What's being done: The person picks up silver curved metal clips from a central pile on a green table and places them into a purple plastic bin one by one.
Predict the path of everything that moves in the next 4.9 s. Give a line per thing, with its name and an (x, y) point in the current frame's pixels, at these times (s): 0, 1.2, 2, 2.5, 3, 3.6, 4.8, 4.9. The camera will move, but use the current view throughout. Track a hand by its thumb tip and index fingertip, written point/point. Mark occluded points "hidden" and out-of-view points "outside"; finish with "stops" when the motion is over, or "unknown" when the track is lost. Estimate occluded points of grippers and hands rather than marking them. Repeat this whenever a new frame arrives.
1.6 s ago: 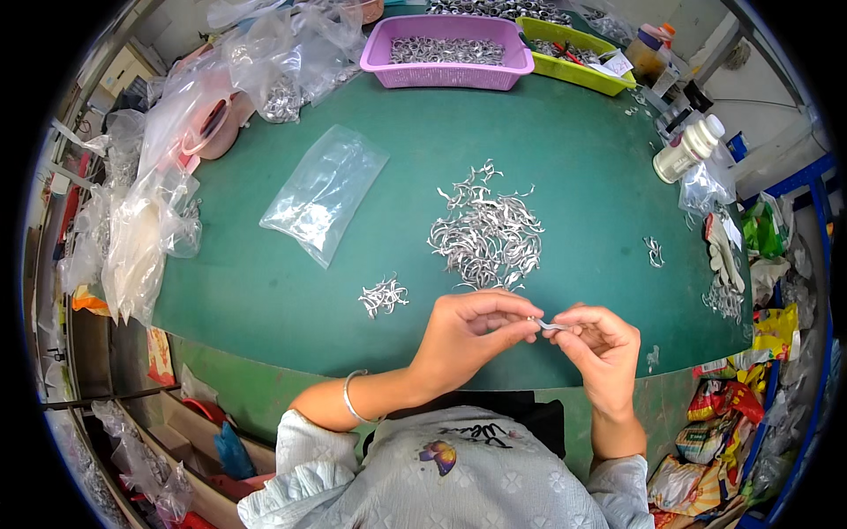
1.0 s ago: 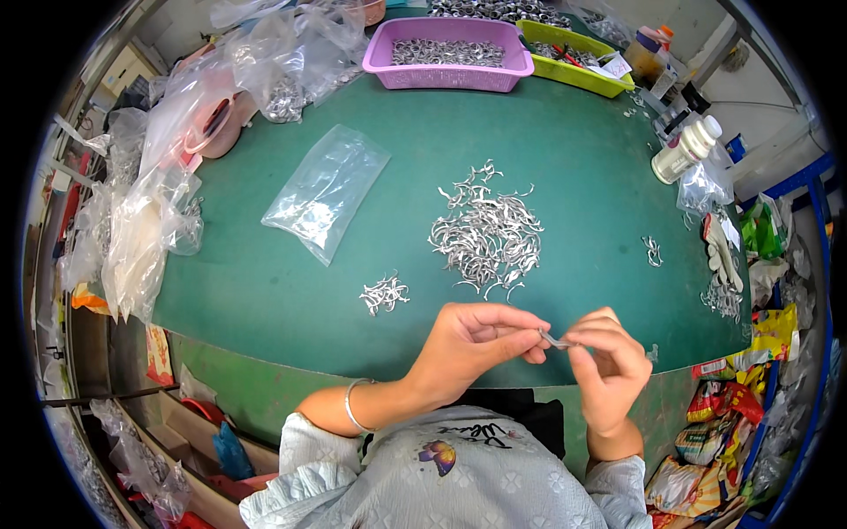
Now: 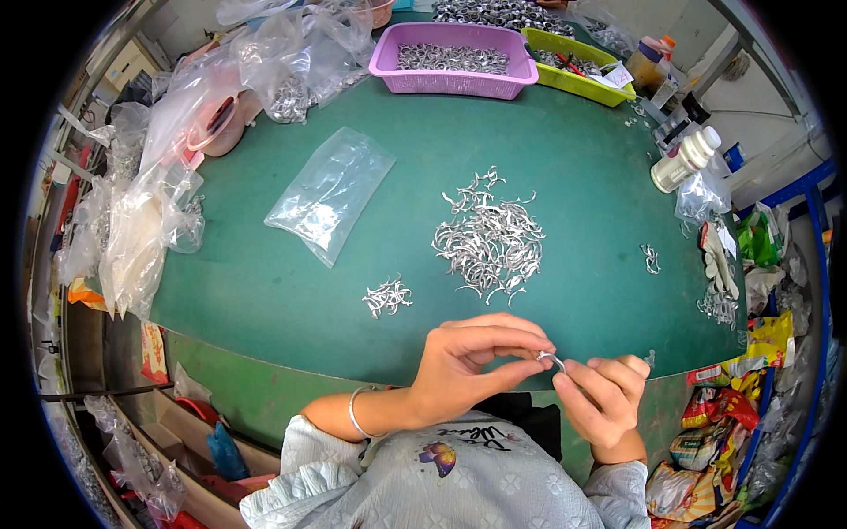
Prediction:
silver curved metal clip: (555, 358) (582, 363) (589, 372) (589, 371) (531, 336) (546, 349) (413, 299) (411, 299)
left hand: (533, 364)/(547, 343) (560, 355)/(570, 348) (565, 370)/(573, 362) (564, 369)/(573, 361) (517, 338)/(525, 325) (522, 349)/(530, 343) (404, 306)/(403, 297) (400, 306)/(399, 298)
right hand: (556, 388)/(558, 376) (596, 374)/(599, 368) (599, 383)/(605, 376) (596, 379)/(604, 373) (540, 347)/(545, 342) (551, 348)/(553, 343) (559, 276)/(559, 261) (557, 271)/(556, 256)

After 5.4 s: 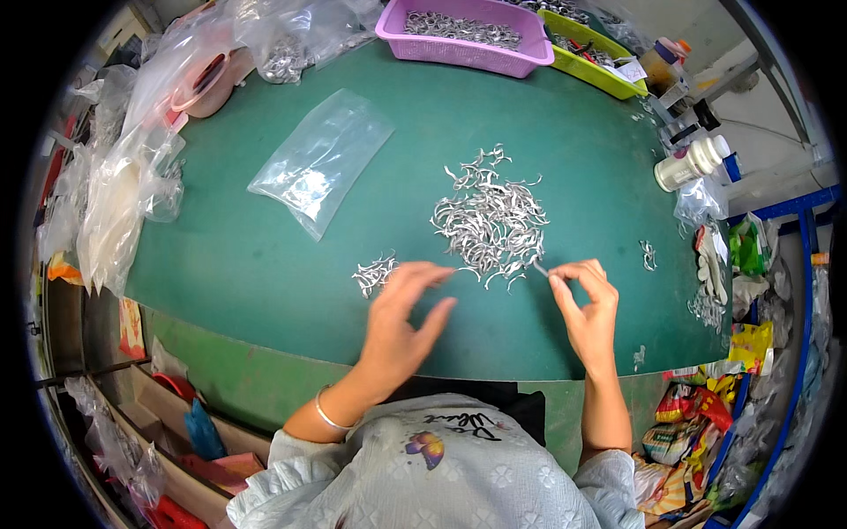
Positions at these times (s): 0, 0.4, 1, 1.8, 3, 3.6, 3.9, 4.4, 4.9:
silver curved metal clip: (541, 270) (541, 324) (550, 346) (516, 327) (533, 318) (539, 335) (543, 338) (553, 340) (544, 356)
left hand: (446, 303)/(449, 272) (524, 323)/(530, 308) (528, 344)/(539, 330) (485, 323)/(491, 312) (516, 319)/(525, 308) (520, 328)/(529, 316) (519, 335)/(527, 325) (522, 349)/(534, 329) (519, 352)/(535, 338)
right hand: (556, 280)/(559, 278) (552, 331)/(549, 327) (553, 355)/(565, 345) (541, 339)/(544, 328) (535, 332)/(547, 309) (553, 341)/(560, 335) (558, 341)/(564, 336) (567, 352)/(568, 349) (544, 384)/(533, 391)

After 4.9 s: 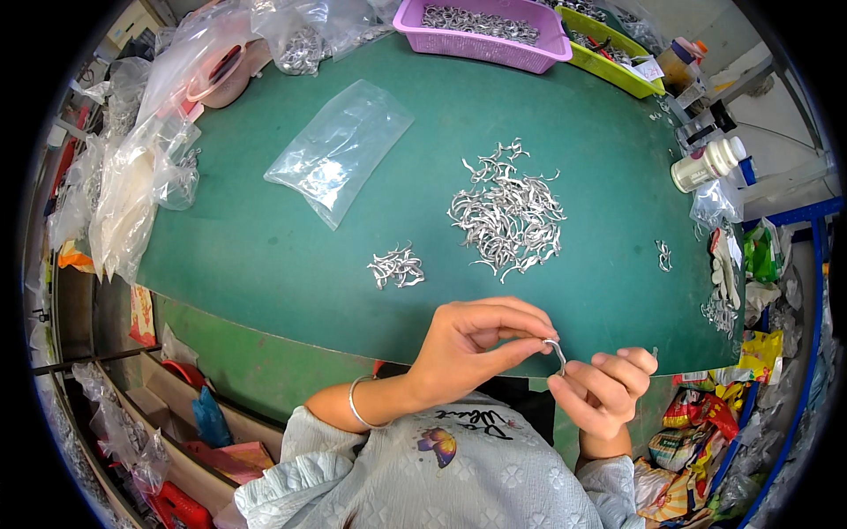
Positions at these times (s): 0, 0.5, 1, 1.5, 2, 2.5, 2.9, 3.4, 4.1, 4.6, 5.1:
silver curved metal clip: (559, 352) (491, 297) hidden hidden hidden hidden hidden hidden hidden hidden hidden
silver curved metal clip: hidden hidden hidden (519, 256) (523, 257) (525, 270) (545, 304) (549, 324) (550, 336) (536, 334) (397, 266)
left hand: (534, 346)/(550, 332) (472, 298)/(471, 293) (398, 268)/(393, 253) (517, 270)/(523, 246) (510, 253)/(509, 246) (516, 273)/(515, 267) (526, 302)/(532, 291) (523, 320)/(532, 313) (521, 347)/(537, 328) (516, 326)/(525, 318) (403, 266)/(401, 262)
right hand: (557, 380)/(546, 387) (550, 291)/(548, 278) (552, 239)/(557, 231) (530, 261)/(533, 250) (521, 269)/(523, 250) (546, 261)/(545, 246) (552, 305)/(553, 297) (560, 326)/(562, 319) (560, 349)/(566, 345) (544, 340)/(552, 331) (550, 268)/(549, 258)

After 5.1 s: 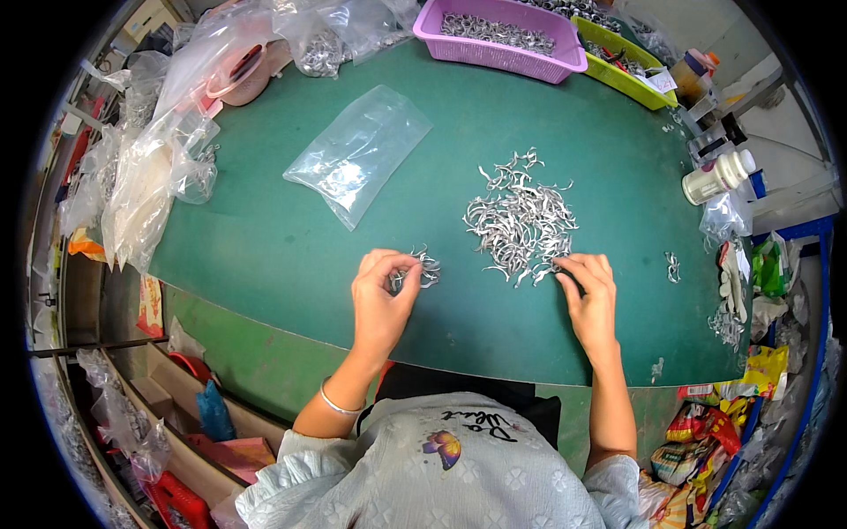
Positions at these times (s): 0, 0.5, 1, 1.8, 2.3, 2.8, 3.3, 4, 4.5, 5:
silver curved metal clip: hidden (546, 274) (543, 296) (552, 336) (554, 344) (570, 355) (568, 353) hidden hidden hidden
large pile of silver clips: (521, 222) (521, 222) (521, 222) (521, 222) (521, 222) (521, 222) (521, 222) (522, 218) (528, 206) (534, 202)
small pile of silver clips: (414, 270) (414, 270) (414, 270) (414, 270) (414, 270) (414, 270) (414, 270) (415, 266) (391, 257) (385, 267)
left hand: (418, 269)/(416, 265) (457, 286)/(457, 263) (510, 317)/(517, 283) (532, 334)/(538, 328) (536, 348)/(542, 334) (545, 359)/(556, 347) (544, 356)/(559, 338) (435, 276)/(441, 252) (402, 279)/(409, 261) (497, 242)/(514, 211)
right hand: (561, 276)/(560, 267) (558, 280)/(560, 273) (553, 305)/(559, 300) (556, 341)/(568, 328) (562, 342)/(567, 337) (577, 352)/(584, 346) (564, 365)/(577, 358) (489, 286)/(485, 263) (566, 245)/(566, 241) (529, 195)/(528, 174)

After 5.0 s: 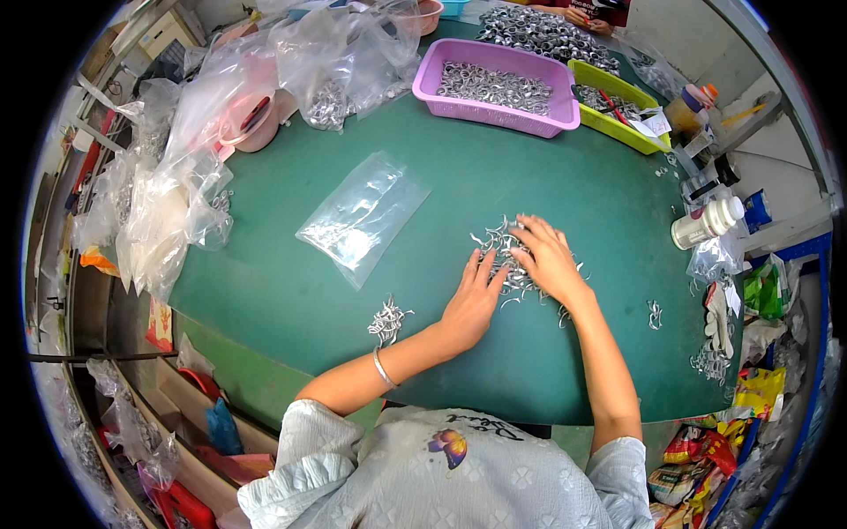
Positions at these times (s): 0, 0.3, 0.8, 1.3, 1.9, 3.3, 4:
silver curved metal clip: hidden hidden (552, 239) (566, 286) (562, 353) (604, 395) (601, 402)
large pile of silver clips: (521, 263) (534, 286) (547, 290) stops
left hand: (488, 297)/(504, 269) (502, 304)/(525, 280) (525, 302)/(539, 277) (510, 315)/(517, 289) (547, 351)/(553, 340) (582, 394)/(601, 380) (576, 398)/(598, 393)
right hand: (518, 254)/(518, 234) (546, 302)/(546, 282) (552, 243)/(555, 235) (570, 287)/(568, 276) (569, 353)/(570, 343) (595, 409)/(612, 405) (586, 417)/(595, 424)

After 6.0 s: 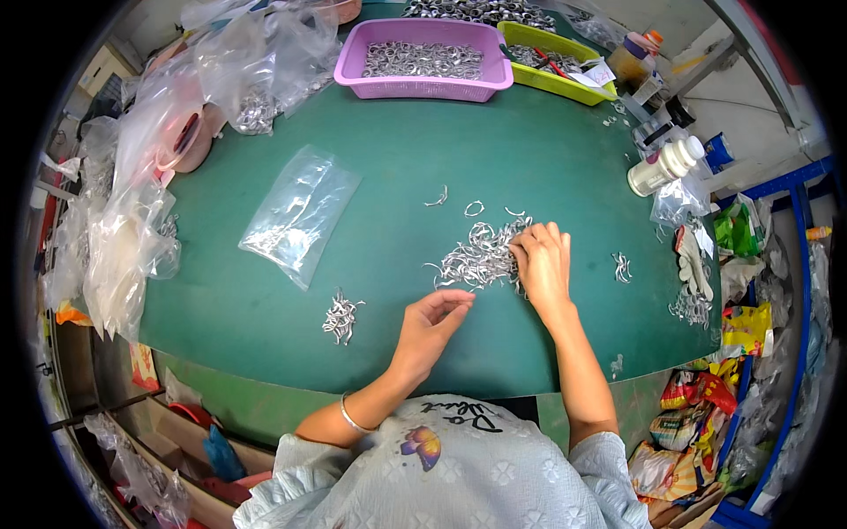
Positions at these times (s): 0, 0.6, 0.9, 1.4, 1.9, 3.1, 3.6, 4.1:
silver curved metal clip: hidden (520, 309) (535, 335) (549, 355) (551, 355) (419, 319) (354, 317) hidden
silver curved metal clip: (474, 209) (474, 209) (474, 209) (474, 209) (474, 209) (474, 209) (475, 209) (484, 287)
left hand: (467, 308)/(471, 300) (507, 319)/(511, 303) (515, 339)/(520, 326) (520, 351)/(531, 341) (518, 353)/(533, 344) (404, 318)/(405, 309) (359, 326)/(353, 315) (480, 309)/(482, 278)
right hand: (516, 248)/(520, 239) (528, 320)/(532, 310) (541, 337)/(552, 316) (548, 357)/(573, 341) (549, 360)/(556, 348) (535, 285)/(536, 274) (491, 212)/(487, 206) (498, 293)/(490, 284)

